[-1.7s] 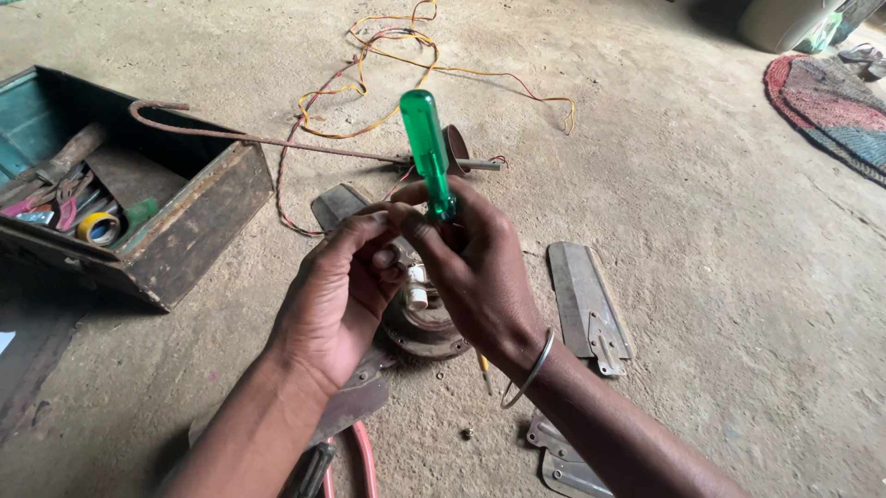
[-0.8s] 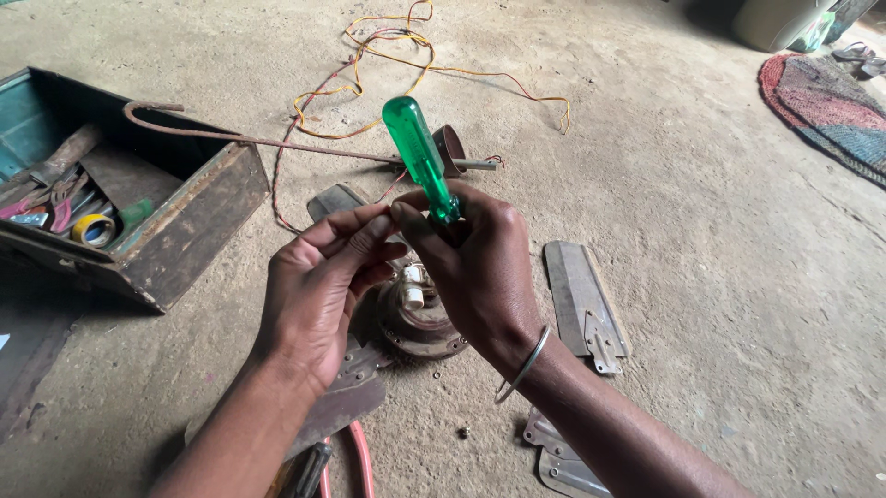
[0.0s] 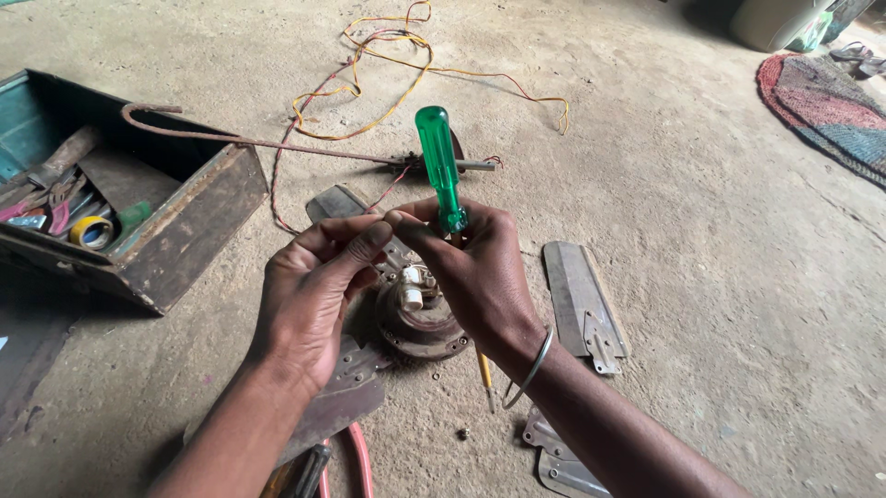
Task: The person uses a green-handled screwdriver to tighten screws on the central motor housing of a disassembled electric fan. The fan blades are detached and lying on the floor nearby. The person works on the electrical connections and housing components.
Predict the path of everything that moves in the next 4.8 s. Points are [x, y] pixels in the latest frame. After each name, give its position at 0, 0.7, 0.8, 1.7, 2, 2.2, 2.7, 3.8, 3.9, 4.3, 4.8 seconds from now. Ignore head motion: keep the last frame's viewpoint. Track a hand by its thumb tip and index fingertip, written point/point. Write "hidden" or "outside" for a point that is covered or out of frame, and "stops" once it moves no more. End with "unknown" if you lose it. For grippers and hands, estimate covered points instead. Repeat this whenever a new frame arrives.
green-handled screwdriver: [451, 213] [449, 210] [450, 210] [453, 221] [454, 221] [455, 221] [455, 232] [446, 369] [444, 383] [443, 392] [447, 382]
small screw with nut: [385, 219] [384, 214] [386, 215] [389, 217] [390, 222] [391, 222] [398, 241] hidden hidden hidden hidden
left hand: [379, 238]/[375, 228] [376, 228]/[382, 206] [376, 228]/[387, 210] [378, 232]/[383, 217] [382, 234]/[387, 217] [380, 233]/[388, 217] [383, 242]/[395, 238] [433, 406]/[441, 390] [437, 416]/[453, 400] [436, 427]/[436, 412] [428, 431]/[426, 420]
right hand: [398, 224]/[397, 225] [400, 221]/[396, 215] [398, 221]/[395, 216] [395, 232]/[395, 209] [400, 234]/[400, 220] [400, 233]/[400, 217] [409, 250]/[411, 233] [443, 389]/[438, 383] [436, 403]/[446, 402] [434, 415]/[439, 404] [448, 418]/[454, 397]

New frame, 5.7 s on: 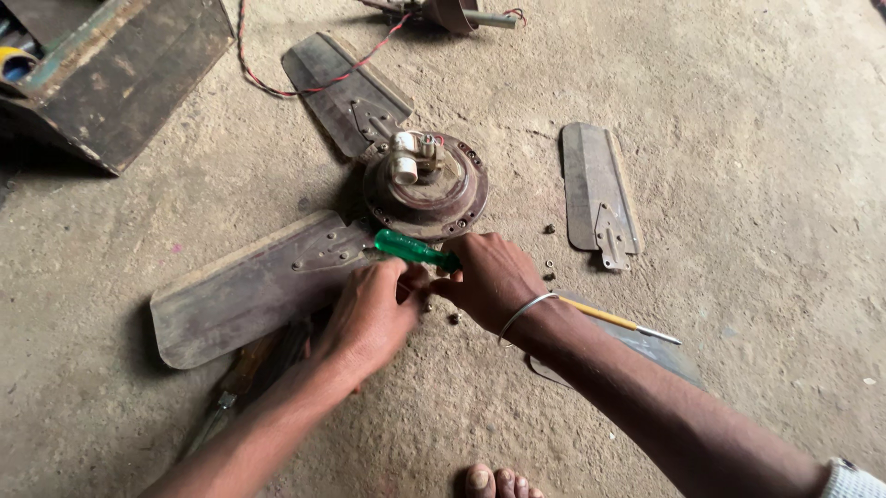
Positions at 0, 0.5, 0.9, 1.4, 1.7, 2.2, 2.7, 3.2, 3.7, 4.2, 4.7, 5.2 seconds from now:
green-handled screwdriver: [443, 259] [424, 190] [371, 143] [384, 123] [384, 128] [390, 134] [393, 132] [401, 131] [404, 126] [398, 128] [403, 131] [413, 117]
grey metal fan blade: [257, 289] [257, 289] [257, 289] [257, 289] [229, 266] [235, 279] [260, 287] [361, 350] [396, 362] [407, 350] [404, 306] [404, 306]
left hand: [416, 297]/[416, 284] [408, 185]/[415, 204] [354, 123]/[370, 148] [365, 155]/[357, 168] [393, 243]/[338, 173] [371, 267]/[337, 218] [359, 219]/[321, 178] [430, 276]/[381, 272] [421, 267]/[381, 286] [424, 269]/[385, 287] [419, 258]/[382, 237] [390, 164]/[384, 151]
right hand: [429, 288]/[447, 276] [416, 201]/[425, 190] [384, 175]/[395, 161] [387, 152]/[390, 129] [388, 151]/[386, 132] [397, 155]/[392, 135] [403, 156]/[398, 133] [407, 156]/[404, 133] [413, 156]/[407, 136] [406, 156]/[401, 125] [409, 153]/[403, 133] [415, 141]/[417, 123]

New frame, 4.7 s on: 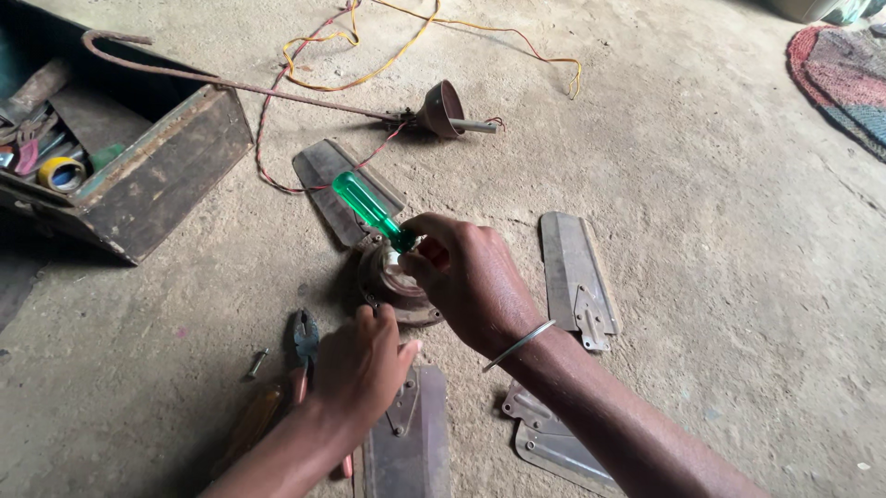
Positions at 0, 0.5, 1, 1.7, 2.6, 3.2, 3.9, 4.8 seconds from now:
green-handled screwdriver: [401, 239] [410, 228] [409, 169] [418, 149] [436, 150] [426, 158] [422, 170] [428, 169]
round fan motor housing with one attached blade: [401, 284] [411, 293] [410, 282] [417, 274] [424, 280] [422, 276] [416, 276] [411, 276]
left hand: [416, 345]/[382, 325] [390, 260]/[385, 249] [396, 242]/[409, 235] [389, 233]/[403, 223] [375, 264]/[410, 226] [367, 283]/[382, 243] [376, 296]/[369, 253] [377, 301]/[367, 267]
right hand: [406, 259]/[402, 240] [412, 249]/[414, 233] [407, 197]/[418, 180] [413, 172]/[422, 157] [430, 165]/[431, 155] [418, 174]/[424, 160] [416, 189]/[421, 172] [420, 189]/[424, 171]

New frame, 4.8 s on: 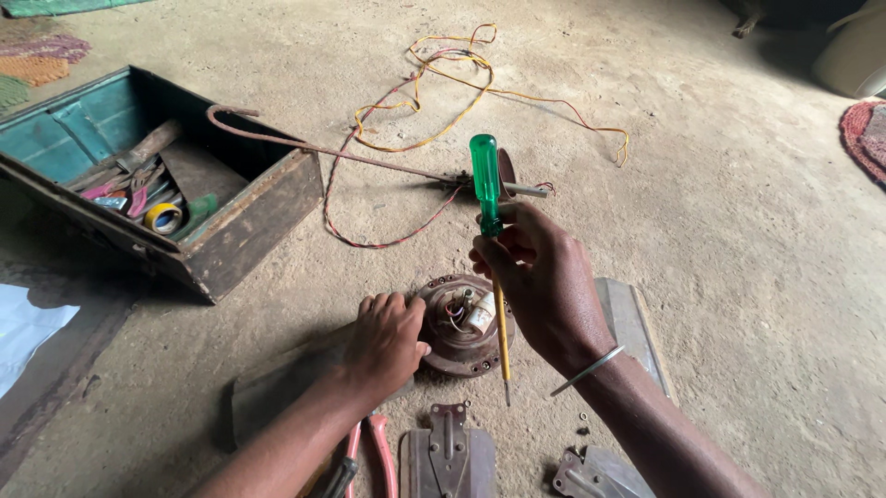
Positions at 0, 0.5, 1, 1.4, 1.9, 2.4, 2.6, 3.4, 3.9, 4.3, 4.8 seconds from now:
green-handled screwdriver: [491, 228] [495, 212] [480, 200] [473, 200] [471, 209] [474, 208] [470, 208] [472, 208] [466, 208] [469, 219] [492, 205]
left hand: [426, 347]/[419, 313] [425, 349]/[418, 338] [425, 354]/[420, 347] [433, 355]/[421, 343] [427, 347]/[416, 331] [427, 351]/[417, 335] [427, 352]/[416, 334] [424, 352]/[416, 339] stops
right hand: [483, 246]/[487, 230] [485, 225]/[487, 203] [463, 208]/[472, 198] [461, 206]/[472, 188] [460, 217]/[473, 201] [471, 221]/[472, 188] [466, 219]/[470, 184] [467, 220]/[474, 183] [462, 224]/[479, 181] [447, 226]/[462, 198] [472, 209]/[495, 184]

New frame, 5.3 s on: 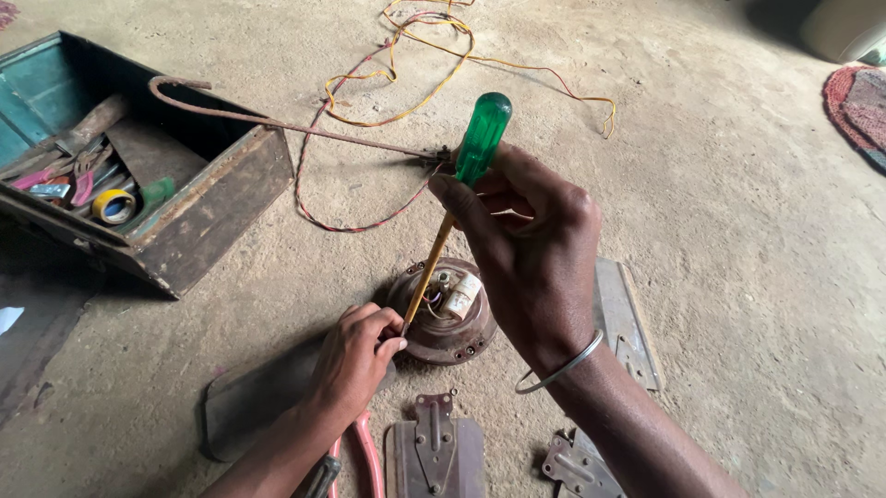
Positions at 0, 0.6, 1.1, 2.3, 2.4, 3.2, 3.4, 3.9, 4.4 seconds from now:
green-handled screwdriver: [461, 187] [451, 186] [444, 192] [430, 196] [433, 199] [441, 200] [446, 204] [460, 214] [448, 212]
left hand: [403, 342]/[396, 328] [402, 344]/[396, 327] [410, 138]/[450, 107] [473, 149]/[460, 112] [481, 148]/[471, 117] [502, 163]/[477, 122] [491, 182]/[491, 121] [499, 186]/[497, 128] [495, 187]/[483, 134]
right hand: [442, 189]/[457, 170] [436, 192]/[440, 168] [429, 199]/[438, 162] [429, 226]/[431, 163] [430, 222]/[429, 157] [438, 215]/[446, 184] [442, 222]/[441, 181] [451, 217]/[457, 176] [448, 215]/[463, 166]

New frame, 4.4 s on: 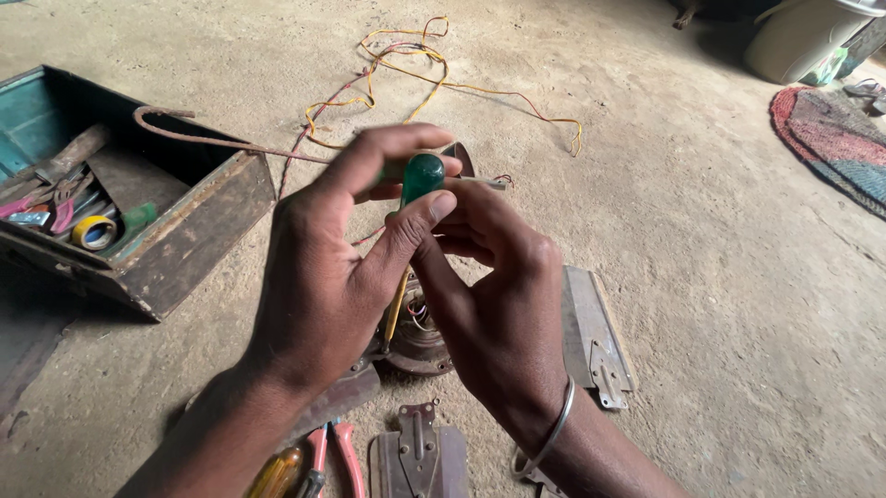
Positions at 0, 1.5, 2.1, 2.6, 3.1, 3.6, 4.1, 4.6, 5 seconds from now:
green-handled screwdriver: [411, 225] [412, 241] [413, 244] [410, 247] [416, 250] [415, 251] [417, 248] [414, 256] [413, 256]
left hand: [449, 202]/[438, 157] [446, 210]/[434, 174] [439, 206]/[430, 177] [433, 208]/[425, 168] [441, 215]/[435, 181] [453, 212]/[444, 179] [450, 217]/[431, 183] [461, 214]/[437, 184] [440, 217]/[434, 177]
right hand: [413, 229]/[425, 185] [407, 224]/[433, 192] [406, 235]/[426, 197] [402, 236]/[430, 195] [405, 240]/[429, 197] [409, 244]/[445, 205] [407, 240]/[439, 207] [410, 248]/[432, 200] [411, 239]/[434, 207]

